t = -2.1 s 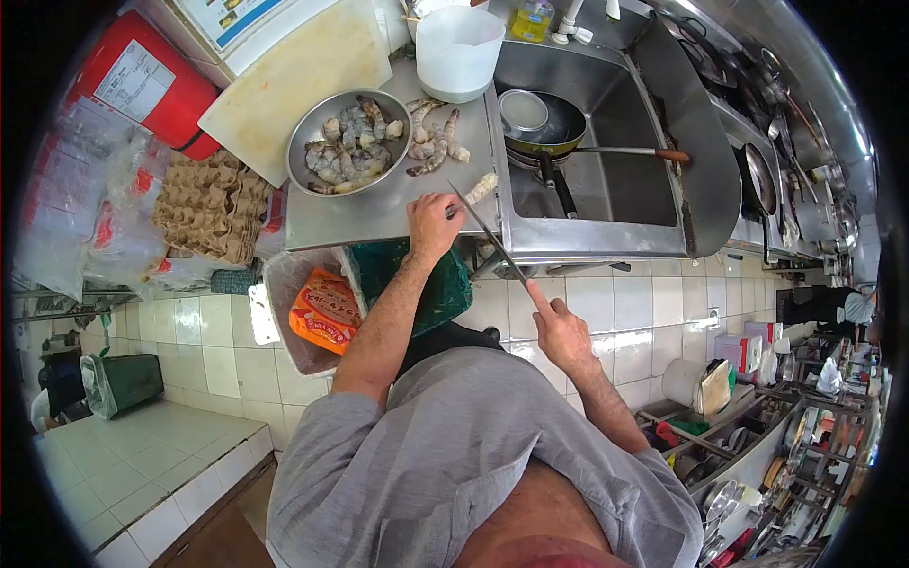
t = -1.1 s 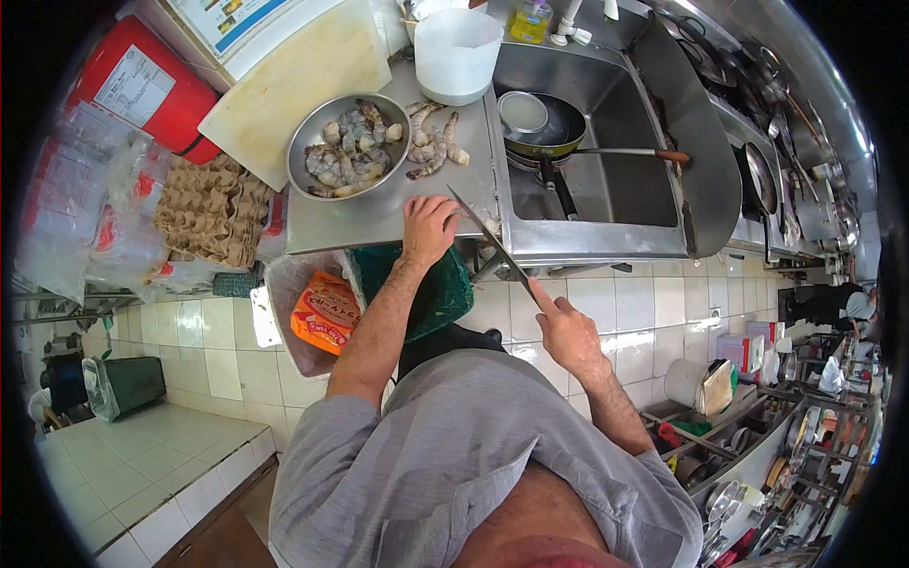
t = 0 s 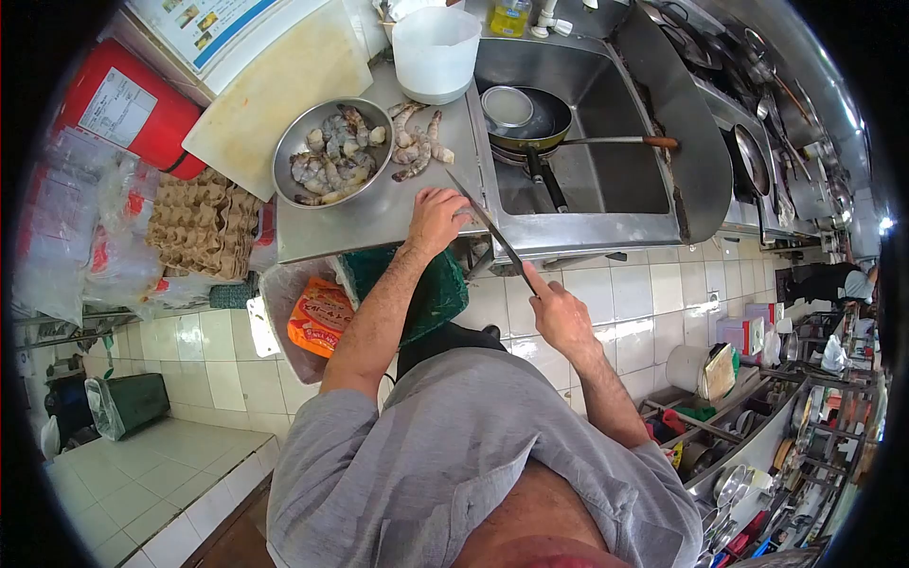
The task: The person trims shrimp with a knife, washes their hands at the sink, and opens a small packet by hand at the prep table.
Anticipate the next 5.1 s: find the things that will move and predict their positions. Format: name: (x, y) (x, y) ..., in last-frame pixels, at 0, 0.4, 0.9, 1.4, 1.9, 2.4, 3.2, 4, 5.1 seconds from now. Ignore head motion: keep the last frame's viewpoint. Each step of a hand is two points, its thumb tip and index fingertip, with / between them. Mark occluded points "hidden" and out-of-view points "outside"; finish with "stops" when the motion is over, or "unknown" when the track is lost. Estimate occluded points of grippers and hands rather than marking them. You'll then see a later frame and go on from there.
long black-handled kitchen knife: (510, 251) (526, 243) (509, 243) (510, 239) (499, 237) (505, 253) (523, 245) (441, 191) (472, 154)
raw peeled shrimp: (470, 216) (479, 211) (442, 186) (462, 181) (468, 176) (473, 176) (476, 181) (434, 166) hidden
left hand: (467, 218)/(466, 204) (469, 218)/(475, 199) (453, 207)/(434, 180) (466, 207)/(457, 189) (463, 208)/(458, 191) (461, 209)/(456, 196) (474, 200)/(471, 184) (449, 173)/(442, 156) (584, 108)/(576, 95)
right hand: (536, 303)/(530, 264) (544, 304)/(549, 261) (524, 294)/(528, 252) (526, 292)/(529, 250) (521, 292)/(519, 251) (532, 317)/(528, 275) (531, 292)/(542, 250) (437, 213)/(457, 191) (577, 47)/(579, 49)

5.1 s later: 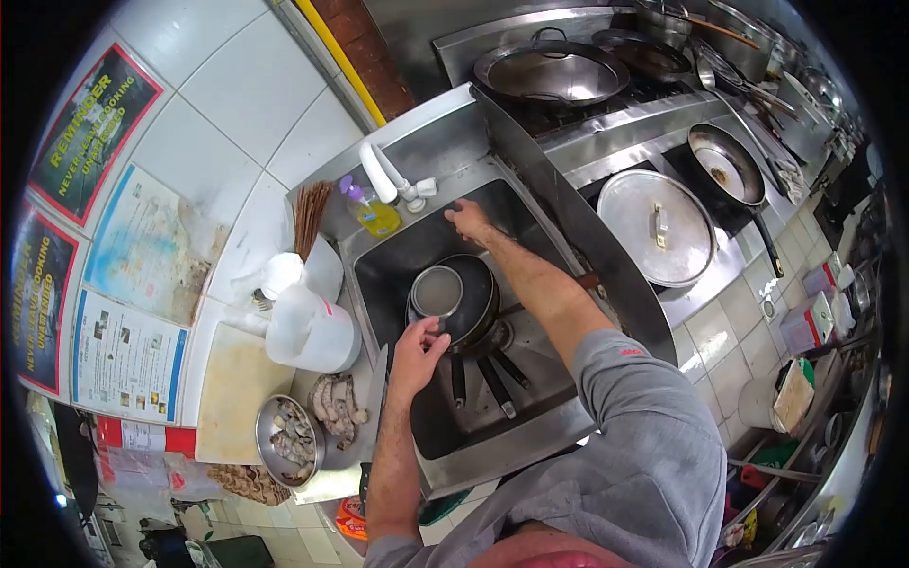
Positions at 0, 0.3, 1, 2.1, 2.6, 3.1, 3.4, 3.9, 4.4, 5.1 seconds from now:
left hand: (445, 338)/(436, 320) (434, 260)/(427, 248) (426, 212)/(431, 211) (443, 318)/(443, 332) (453, 384)/(442, 365) (482, 407)/(477, 387) (544, 451)/(547, 433) (659, 532)/(671, 516) (687, 541)/(700, 528) (679, 531)/(688, 516)
right hand: (444, 214)/(455, 204) (418, 179)/(424, 189) (421, 194)/(431, 181) (419, 183)/(425, 179) (470, 312)/(462, 307) (566, 472)/(567, 448) outside outside unknown

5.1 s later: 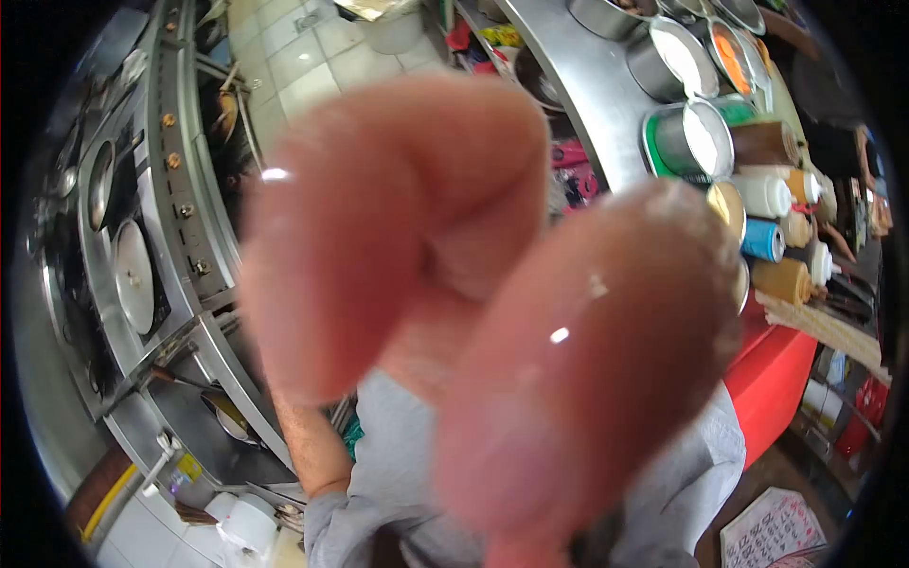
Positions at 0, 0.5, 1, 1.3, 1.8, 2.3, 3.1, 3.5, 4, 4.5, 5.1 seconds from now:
left hand: (298, 280)/(287, 263) (308, 282)/(298, 265) (360, 334)/(363, 333) (320, 284)/(325, 283) (298, 202)/(308, 204) (309, 93)/(317, 95) (297, 44)/(304, 46) (290, 46)/(298, 46) (304, 47)/(312, 45) (309, 52)/(318, 53) (299, 44)/(301, 28)
right hand: (497, 563)/(494, 481) (551, 505)/(500, 368) (442, 175)/(444, 167) (476, 217)/(471, 215) (368, 84)/(379, 76) (334, 79)/(343, 88) (330, 44)/(332, 51) (327, 37)/(330, 42) (305, 9)/(309, 23) (322, 43)/(326, 43) (294, 61)/(298, 64)

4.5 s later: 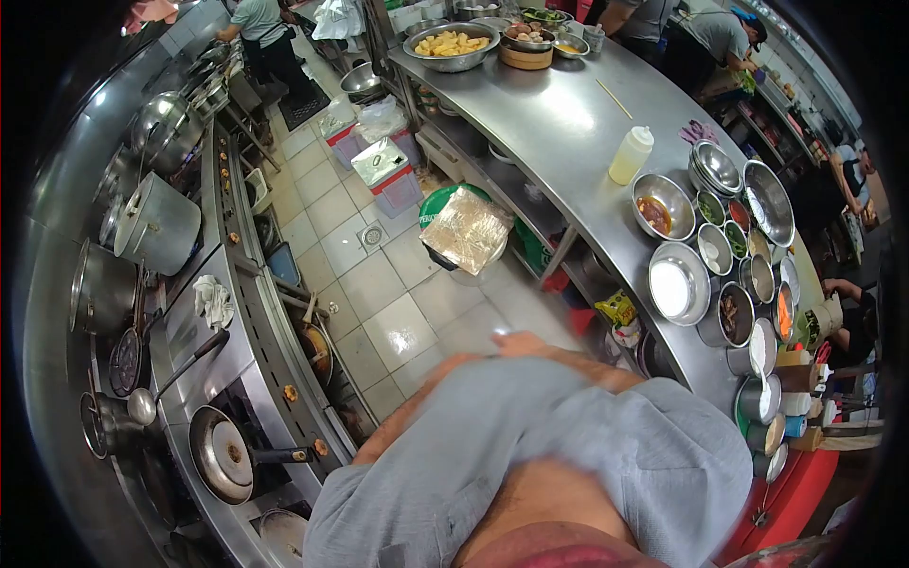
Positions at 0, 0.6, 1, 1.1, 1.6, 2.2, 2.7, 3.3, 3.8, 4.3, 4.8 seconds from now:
small clear plastic case with white packet: hidden hidden hidden hidden hidden (478, 282) (481, 195) (540, 141) (550, 129) (532, 134) (538, 131)
left hand: (482, 370)/(485, 365) (471, 362)/(467, 340) (463, 371)/(457, 357) (461, 369)/(455, 356) (466, 357)/(453, 341) (456, 317)/(451, 281) (489, 212)/(479, 186) (542, 156)/(534, 133) (546, 139)/(550, 119) (534, 124)/(550, 139) (532, 127)/(548, 134)
right hand: (505, 370)/(502, 364) (486, 393)/(484, 390) (461, 400)/(459, 398) (456, 400)/(454, 398) (434, 394)/(432, 391) (481, 267)/(476, 268) (494, 186)/(485, 184) (555, 138)/(548, 133) (554, 134)/(558, 128) (538, 137)/(540, 128) (540, 128)/(545, 138)

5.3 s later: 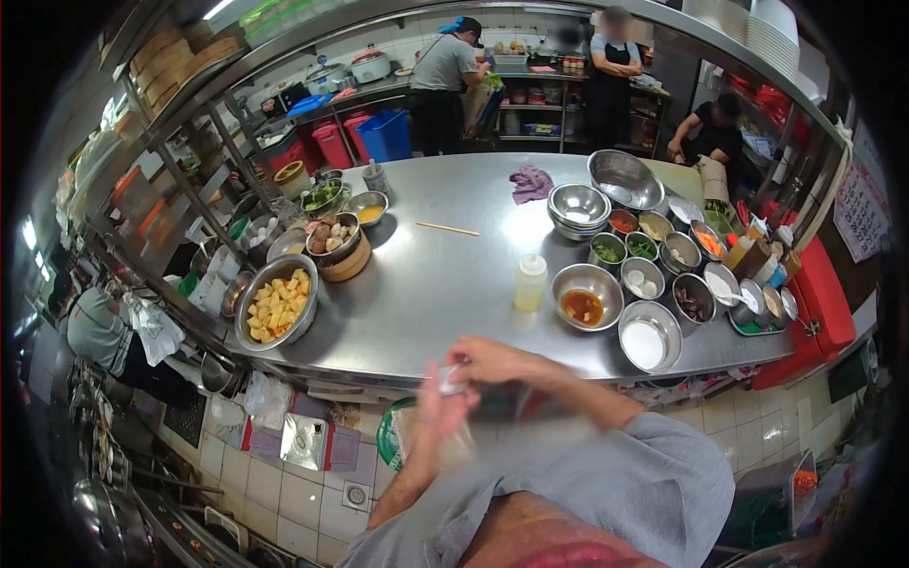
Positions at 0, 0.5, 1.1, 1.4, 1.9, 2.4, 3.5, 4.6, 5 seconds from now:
small clear plastic case with white packet: (452, 379) (459, 387) (448, 390) (451, 389) (454, 394) (456, 403) stops
left hand: (436, 364)/(463, 362) (452, 373)/(466, 373) (434, 374)/(463, 372) (432, 373)/(459, 374) (435, 376)/(463, 377) (438, 384)/(466, 385) (444, 390)/(469, 391) stops
right hand: (459, 381)/(458, 368) (459, 390)/(459, 377) (459, 401)/(457, 393) (465, 384)/(461, 383) (473, 398)/(467, 401) (476, 408)/(469, 410) (478, 414)/(470, 415) stops

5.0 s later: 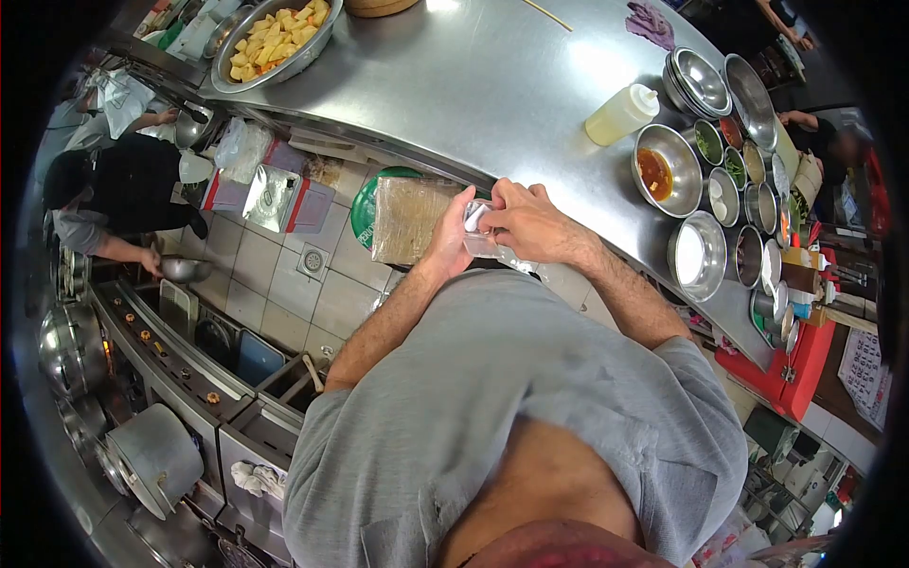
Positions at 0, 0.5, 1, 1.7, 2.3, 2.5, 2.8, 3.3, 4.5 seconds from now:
small clear plastic case with white packet: (477, 217) (476, 220) (475, 222) (462, 232) hidden hidden hidden (454, 234) (470, 264)
left hand: (467, 188)/(497, 204) (469, 191)/(497, 204) (467, 194)/(496, 208) (453, 203)/(482, 213) (484, 261)/(498, 261) (488, 276)/(499, 258) (464, 256)/(484, 250) (446, 229)/(455, 229) (447, 278)/(454, 277)
right hand: (501, 241)/(490, 235) (498, 238)/(499, 237) (493, 243)/(496, 239) (481, 248)/(482, 242) (618, 553)/(558, 546) outside (594, 562)/outside (457, 246)/(455, 225) (479, 284)/(485, 268)

